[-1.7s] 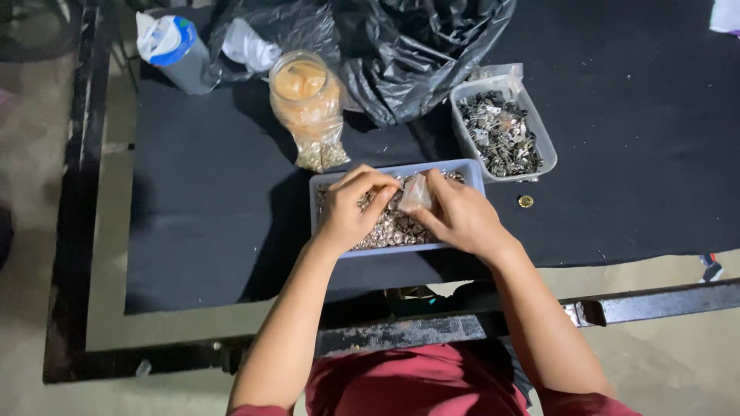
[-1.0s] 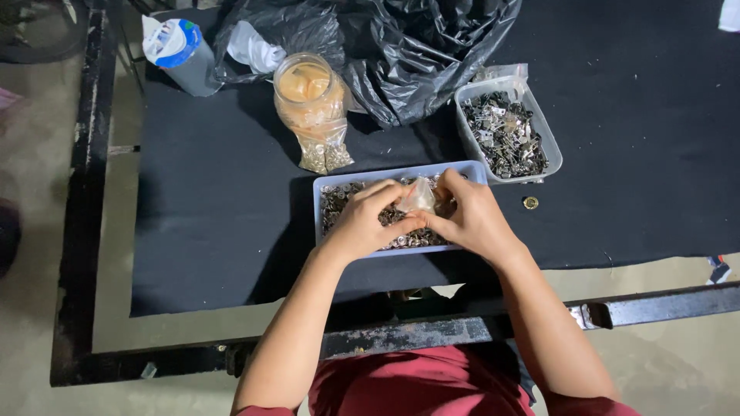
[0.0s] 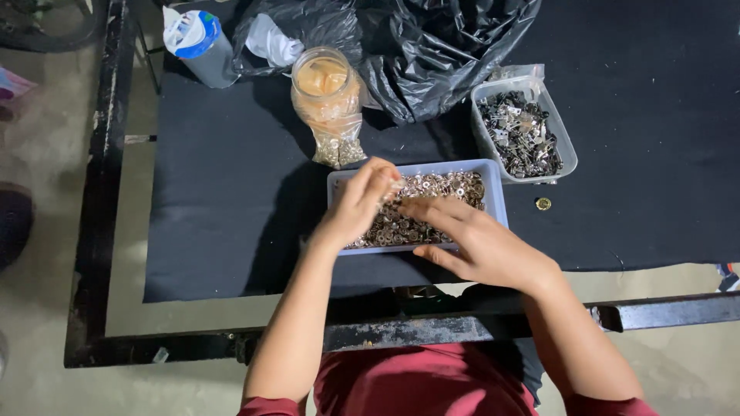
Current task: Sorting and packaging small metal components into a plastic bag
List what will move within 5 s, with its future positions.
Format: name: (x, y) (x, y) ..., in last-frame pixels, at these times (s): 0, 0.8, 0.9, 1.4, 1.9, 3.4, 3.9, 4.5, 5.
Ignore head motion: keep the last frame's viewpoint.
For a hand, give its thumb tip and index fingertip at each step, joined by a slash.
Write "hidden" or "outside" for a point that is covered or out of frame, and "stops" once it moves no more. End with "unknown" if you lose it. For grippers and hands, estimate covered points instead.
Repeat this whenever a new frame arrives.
small clear zip bag: (386, 188) (351, 173) (351, 174) (348, 180) (355, 185) stops
left hand: (387, 174)/(400, 177) (366, 181)/(357, 170) (367, 182)/(360, 171) (367, 183)/(359, 172) (374, 187)/(369, 176) stops
right hand: (413, 250)/(401, 219) (374, 218)/(369, 200) (377, 218)/(374, 199) (378, 210)/(373, 198) (381, 221)/(377, 201) (374, 230)/(366, 219) (385, 209)/(379, 198) (386, 204)/(386, 199) (382, 209)/(379, 205)

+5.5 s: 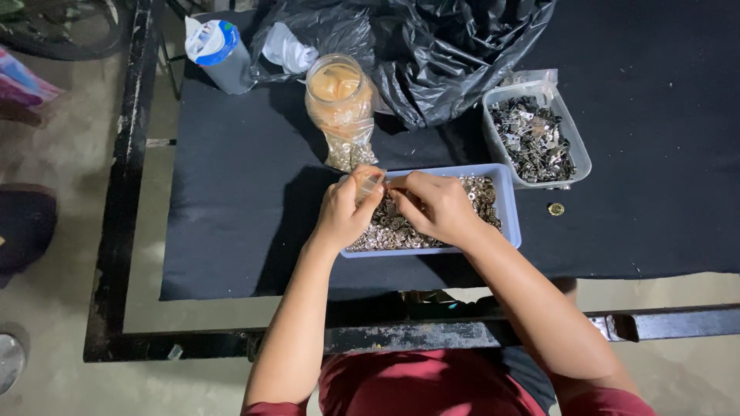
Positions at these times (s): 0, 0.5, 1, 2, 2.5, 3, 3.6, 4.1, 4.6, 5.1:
left hand: (382, 185)/(381, 176) (384, 187)/(383, 176) (389, 200)/(385, 184) (388, 191)/(384, 183) (389, 195)/(385, 186) (380, 190)/(380, 173) (387, 199)/(389, 182) (374, 179)/(381, 170) (381, 184)/(383, 171) (380, 183)/(383, 171)
right hand: (394, 194)/(390, 190) (398, 190)/(390, 185) (393, 184)/(392, 183) (414, 184)/(408, 187) (395, 223)/(392, 202) (406, 195)/(401, 191) (393, 188)/(391, 185) (387, 209)/(383, 199) (392, 214)/(391, 205) (393, 213)/(391, 201)

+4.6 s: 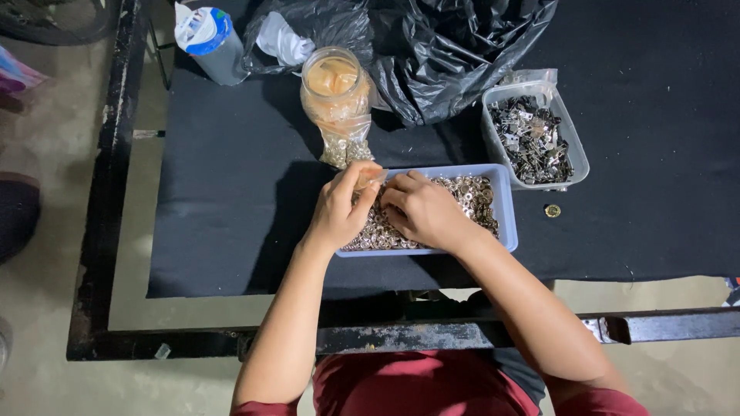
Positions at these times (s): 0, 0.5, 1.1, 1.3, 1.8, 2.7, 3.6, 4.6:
small clear zip bag: (368, 181) (368, 181) (370, 182) (368, 181) (376, 187) (380, 190) (491, 200) (492, 214)
left hand: (378, 183)/(380, 170) (377, 182)/(381, 170) (378, 184)/(382, 172) (378, 183)/(381, 170) (386, 194)/(385, 174) (390, 196)/(382, 187) (501, 203)/(501, 185) (457, 225)/(450, 222)
right hand: (388, 213)/(387, 204) (389, 212)/(387, 200) (388, 204)/(386, 194) (388, 202)/(385, 186) (396, 180)/(395, 173) (398, 180)/(395, 173) (485, 207)/(476, 177) (469, 218)/(480, 210)

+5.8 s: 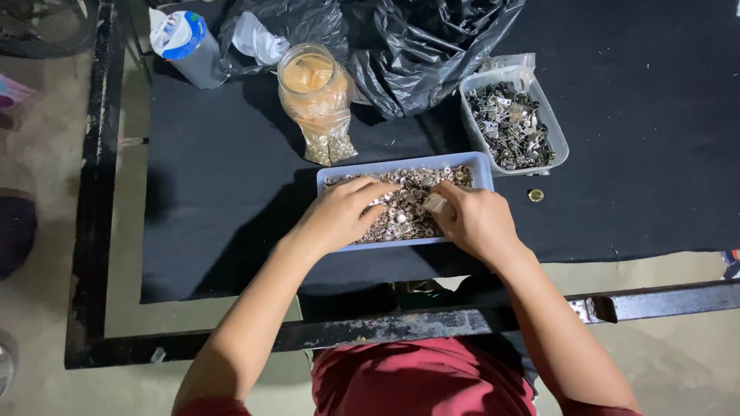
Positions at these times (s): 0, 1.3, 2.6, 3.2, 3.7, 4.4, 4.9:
small clear zip bag: (437, 206) (459, 189) (453, 175) (466, 165) (451, 171) (436, 171) (439, 167)
left hand: (380, 205)/(396, 189) (412, 215)/(421, 192) (373, 190)/(387, 186) (383, 197)/(395, 192) (380, 191)/(393, 186) (384, 198)/(387, 194) (373, 185)/(389, 185)
right hand: (443, 214)/(439, 197) (443, 194)/(447, 184) (435, 170)/(430, 165) (463, 159)/(453, 157) (437, 184)/(446, 155) (431, 175)/(424, 147) (433, 175)/(428, 151)

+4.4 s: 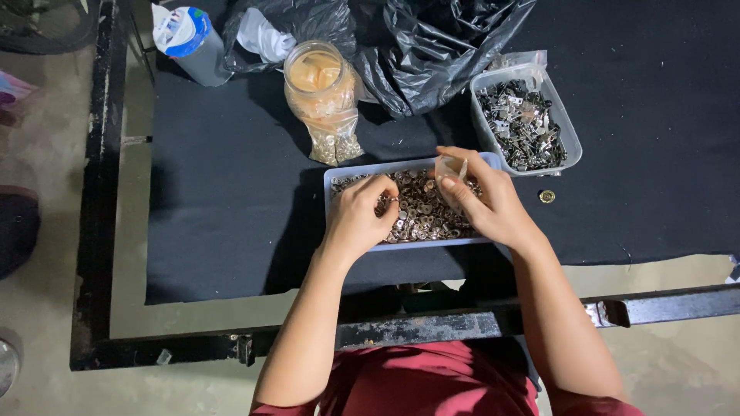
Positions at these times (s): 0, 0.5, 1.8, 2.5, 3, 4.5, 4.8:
small clear zip bag: (450, 173) (452, 169) (478, 167) (463, 173) (431, 194) (422, 189) (381, 165)
left hand: (395, 200)/(398, 196) (384, 187)/(400, 187) (401, 197)/(405, 199) (399, 194)/(404, 187) (416, 195)/(411, 190) (431, 200)/(436, 179) (389, 174)/(389, 159)
right hand: (445, 178)/(437, 149) (446, 177)/(442, 153) (472, 163)/(462, 150) (449, 176)/(447, 158) (431, 210)/(425, 174) (434, 195)/(434, 194) (449, 178)/(451, 169)

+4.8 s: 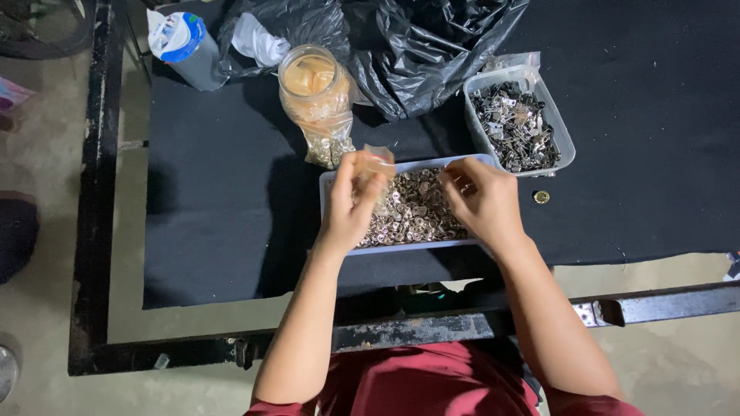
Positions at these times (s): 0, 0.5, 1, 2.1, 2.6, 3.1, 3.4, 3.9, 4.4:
small clear zip bag: (373, 169) (374, 167) (377, 168) (403, 188) (407, 198) (396, 184) (394, 184) (395, 185) (396, 190)
left hand: (381, 177)/(381, 162) (380, 170)/(380, 158) (382, 172)/(380, 159) (412, 194)/(407, 177) (421, 208)/(419, 183) (399, 189)/(397, 177) (400, 188)/(397, 178) (399, 191)/(398, 179) (406, 196)/(400, 181)
right hand: (441, 180)/(443, 171) (420, 217)/(401, 209) (419, 207)/(406, 194) (431, 194)/(433, 175) (427, 201)/(422, 196) (421, 207)/(420, 183) (420, 209)/(418, 199) (425, 211)/(426, 205) (425, 198)/(422, 196)

